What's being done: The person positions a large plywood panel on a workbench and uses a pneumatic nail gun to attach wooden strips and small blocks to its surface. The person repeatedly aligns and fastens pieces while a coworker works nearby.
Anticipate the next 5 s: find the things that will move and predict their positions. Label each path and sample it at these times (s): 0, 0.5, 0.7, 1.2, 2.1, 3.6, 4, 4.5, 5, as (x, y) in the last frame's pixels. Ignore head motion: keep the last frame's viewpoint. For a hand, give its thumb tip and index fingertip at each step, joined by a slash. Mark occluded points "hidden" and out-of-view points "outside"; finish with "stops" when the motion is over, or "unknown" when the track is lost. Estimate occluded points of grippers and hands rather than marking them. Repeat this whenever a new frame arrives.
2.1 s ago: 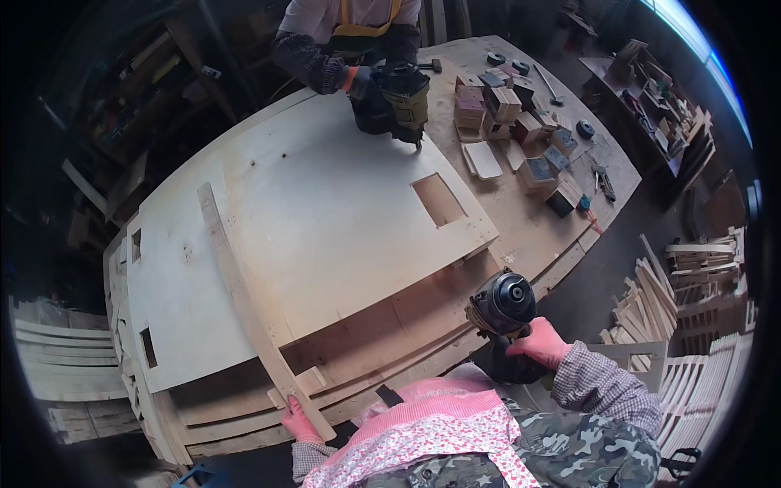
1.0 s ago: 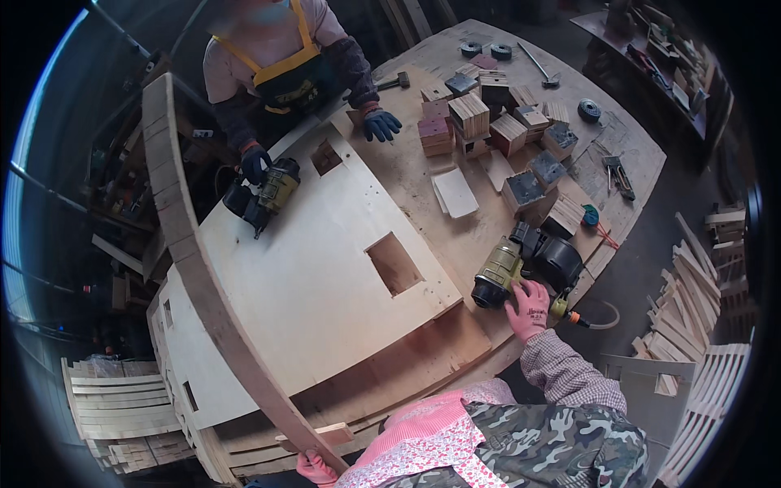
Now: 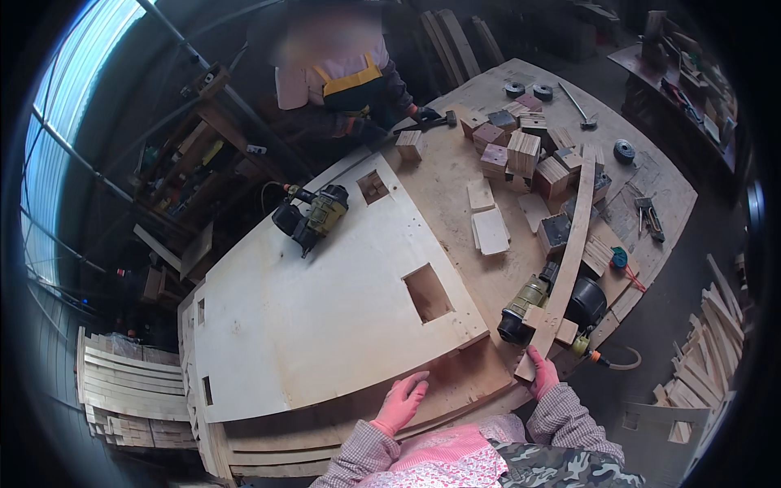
long wooden strip with cross block: (572, 256) (569, 261) (553, 264) stops
left hand: (425, 385)/(426, 374) (395, 401)/(400, 394) (405, 409)/(410, 402) (397, 417)/(402, 409) (337, 419)/(341, 413) (355, 451)/(350, 449) (352, 454)/(347, 453) (307, 448)/(316, 444) (282, 420)/(304, 419)
right hand: (531, 347)/(526, 351) (531, 362)/(510, 373) (512, 376)/(508, 385) (485, 380)/(486, 388) (449, 391)/(453, 384) (439, 377)/(441, 341) (447, 372)/(450, 335) (450, 359)/(463, 331) (452, 347)/(443, 352)

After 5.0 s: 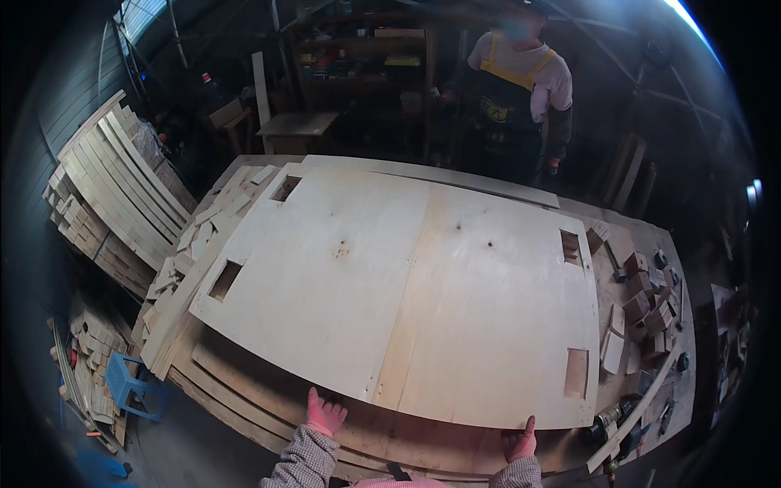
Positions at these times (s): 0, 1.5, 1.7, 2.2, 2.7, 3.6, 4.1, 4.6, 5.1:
left hand: (310, 387)/(324, 393) (327, 357)/(333, 373) (337, 360)/(341, 380) (341, 361)/(340, 376) (335, 364)/(335, 379) (341, 365)/(341, 380) (338, 378)/(302, 364) unknown
right hand: (536, 420)/(521, 418) (542, 401)/(526, 405) (533, 408)/(522, 412) (516, 421)/(512, 433) (491, 430)/(514, 410) stops

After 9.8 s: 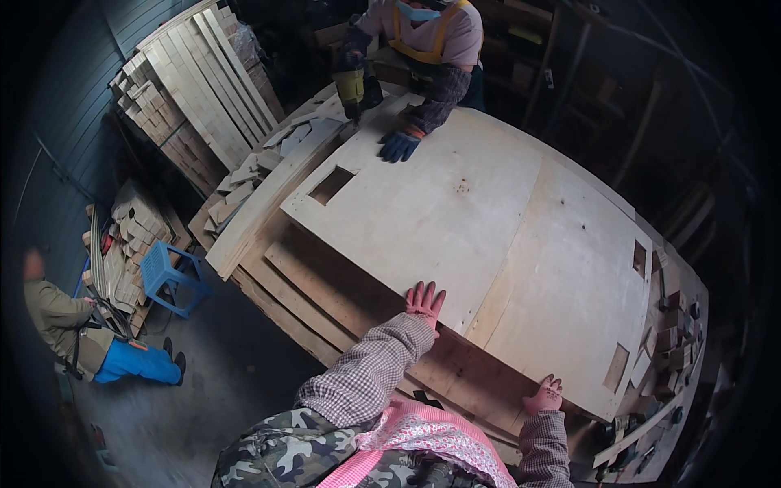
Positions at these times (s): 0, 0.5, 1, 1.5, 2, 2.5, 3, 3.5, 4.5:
right hand: (524, 400)/(555, 376) (524, 401)/(555, 377) (525, 401)/(555, 376) (525, 401)/(555, 377) (525, 401)/(556, 377) (525, 401)/(555, 377) (597, 379)/(599, 370) (602, 450)/(599, 435) (533, 387)/(554, 377)

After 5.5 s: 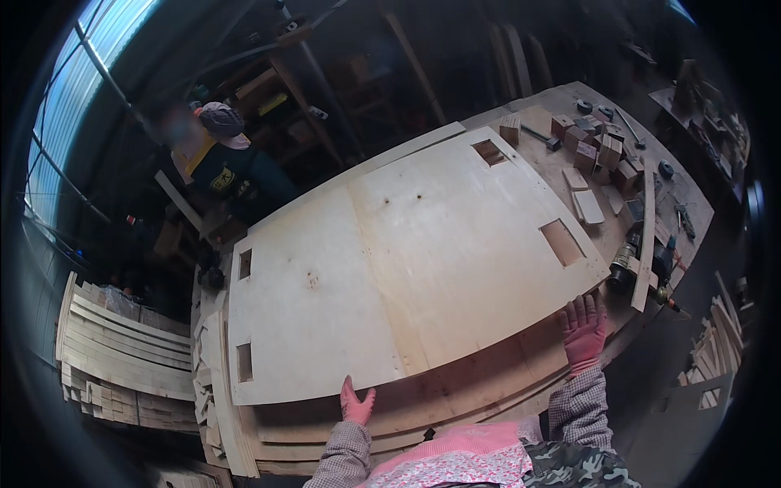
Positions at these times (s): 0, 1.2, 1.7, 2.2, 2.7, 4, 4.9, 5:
left hand: (373, 391)/(346, 377) (402, 432)/(404, 428) (467, 453)/(458, 451) (497, 449)/(479, 446) (522, 447)/(502, 442) (401, 472)/(402, 468) (370, 425)/(368, 418) (370, 423)/(367, 417)
right hand: (601, 308)/(584, 295) (487, 434)/(484, 431) (587, 398)/(581, 399) (607, 407)/(608, 409) (598, 423)/(600, 424) (535, 390)/(533, 391) (542, 301)/(531, 308) (541, 301)/(532, 308)

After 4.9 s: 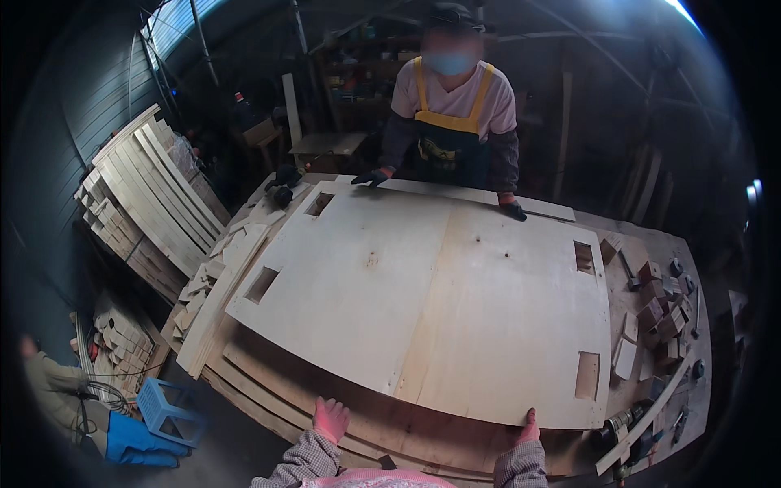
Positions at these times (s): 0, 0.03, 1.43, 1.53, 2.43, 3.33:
large plywood panel with four cutouts: (427, 300) (427, 300) (431, 266) (432, 269) (428, 292) (441, 282)
left hand: (326, 408)/(329, 402) (327, 406)/(329, 400) (360, 301)/(371, 307) (362, 307)/(373, 310) (359, 324)/(366, 329) (358, 375)/(364, 378)
right hand: (537, 410)/(523, 408) (536, 409)/(524, 409) (556, 350)/(545, 350) (553, 353)/(542, 354) (543, 361)/(536, 367) (471, 403)/(467, 406)

